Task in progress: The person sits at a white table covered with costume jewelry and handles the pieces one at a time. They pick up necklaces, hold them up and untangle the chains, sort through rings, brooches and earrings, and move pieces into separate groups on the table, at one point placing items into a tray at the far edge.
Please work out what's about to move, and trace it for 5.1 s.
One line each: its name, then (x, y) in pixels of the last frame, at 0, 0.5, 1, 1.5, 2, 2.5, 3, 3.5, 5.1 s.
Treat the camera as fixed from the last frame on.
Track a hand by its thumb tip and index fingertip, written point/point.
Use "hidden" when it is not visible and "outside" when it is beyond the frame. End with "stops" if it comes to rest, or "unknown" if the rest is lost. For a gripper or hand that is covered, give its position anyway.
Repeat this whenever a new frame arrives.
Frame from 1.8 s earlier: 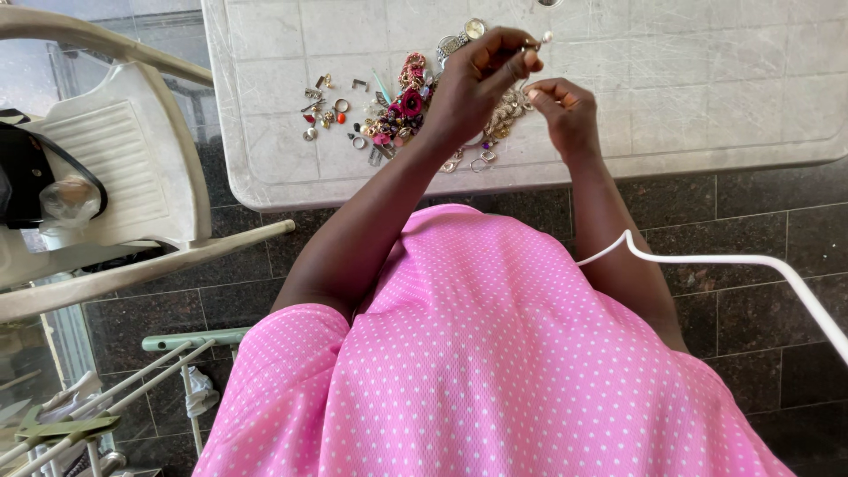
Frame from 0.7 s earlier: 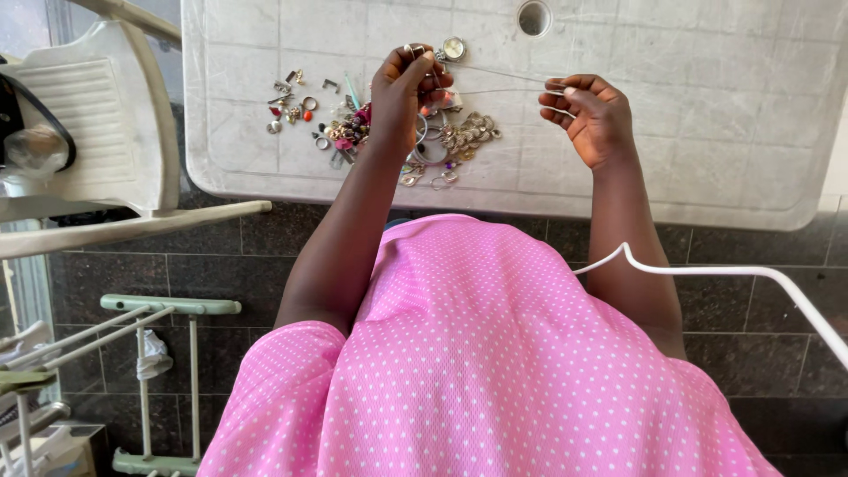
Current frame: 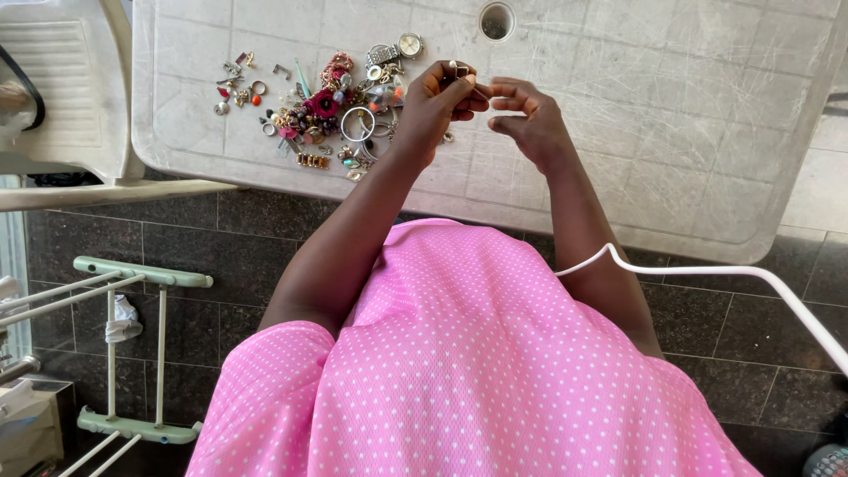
thin silver chain necklace: (480, 91) (478, 101) (475, 95) (489, 85) (517, 55) (546, 25) outside outside hidden
left hand: (467, 76)/(472, 77) (444, 77)/(454, 83) (446, 86)/(452, 80) (446, 84)/(444, 87) (460, 82)/(474, 79) (486, 50)/(493, 54) (510, 22)/(520, 16) (516, 16)/(532, 10) outside
right hand: (493, 122)/(492, 90) (504, 110)/(498, 103) (502, 109)/(499, 98) (542, 72)/(537, 62) (571, 13)/(569, 7) outside outside outside outside

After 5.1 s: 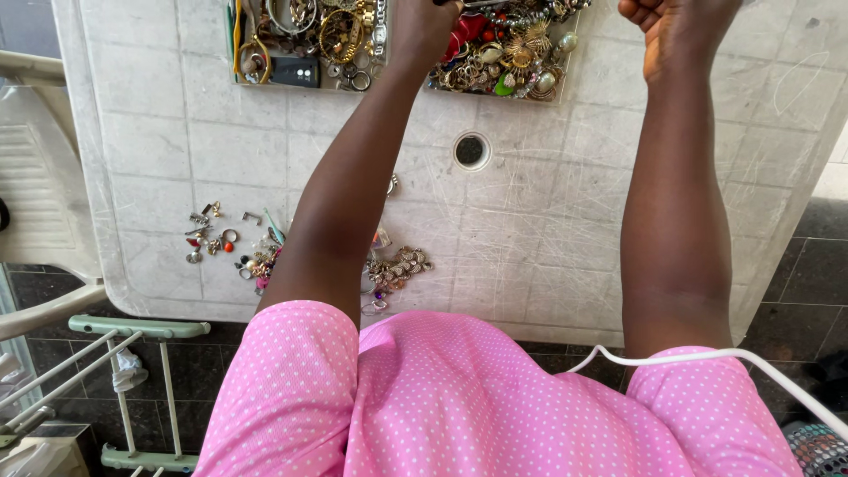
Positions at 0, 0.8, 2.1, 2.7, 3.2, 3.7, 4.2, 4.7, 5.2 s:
gold disc-link necklace: (401, 266) (401, 266) (401, 266) (402, 272) (424, 256) (435, 279) (441, 289) (469, 294) (450, 285)
left hand: (454, 2)/(450, 4) (455, 5)/outside (394, 377)/(393, 365) (377, 373)/(377, 365) (370, 354)/(373, 343) (395, 356)/(398, 338) (371, 347)/(372, 344) (353, 370)/(351, 365) (370, 352)/(371, 347)
right hand: outside outside (421, 374)/(420, 361) (397, 365)/(397, 344) (406, 344)/(416, 336) (404, 375)/(400, 360) (420, 386)/(416, 369) (457, 403)/(457, 384) (449, 371)/(449, 349)

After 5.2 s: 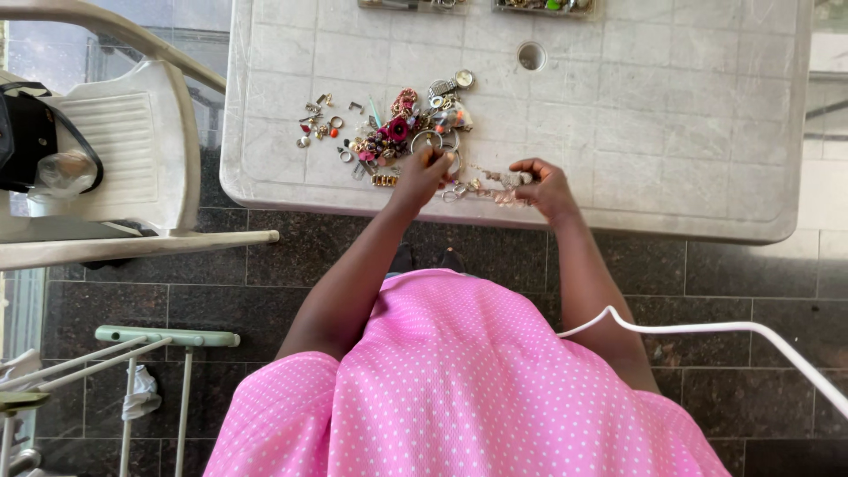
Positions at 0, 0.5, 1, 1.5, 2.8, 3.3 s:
gold disc-link necklace: (500, 187) (504, 189) (503, 183) (508, 189) (493, 95) (518, 127)
left hand: (451, 157)/(449, 163) (448, 182)/(446, 179) (447, 177)/(440, 174) (462, 183)/(454, 182) (503, 85)/(505, 63) (512, 129)/(528, 110)
right hand: (515, 190)/(513, 169) (527, 186)/(528, 169) (524, 183)/(527, 165) (525, 181)/(525, 170) (510, 92)/(508, 83) (553, 101)/(540, 106)

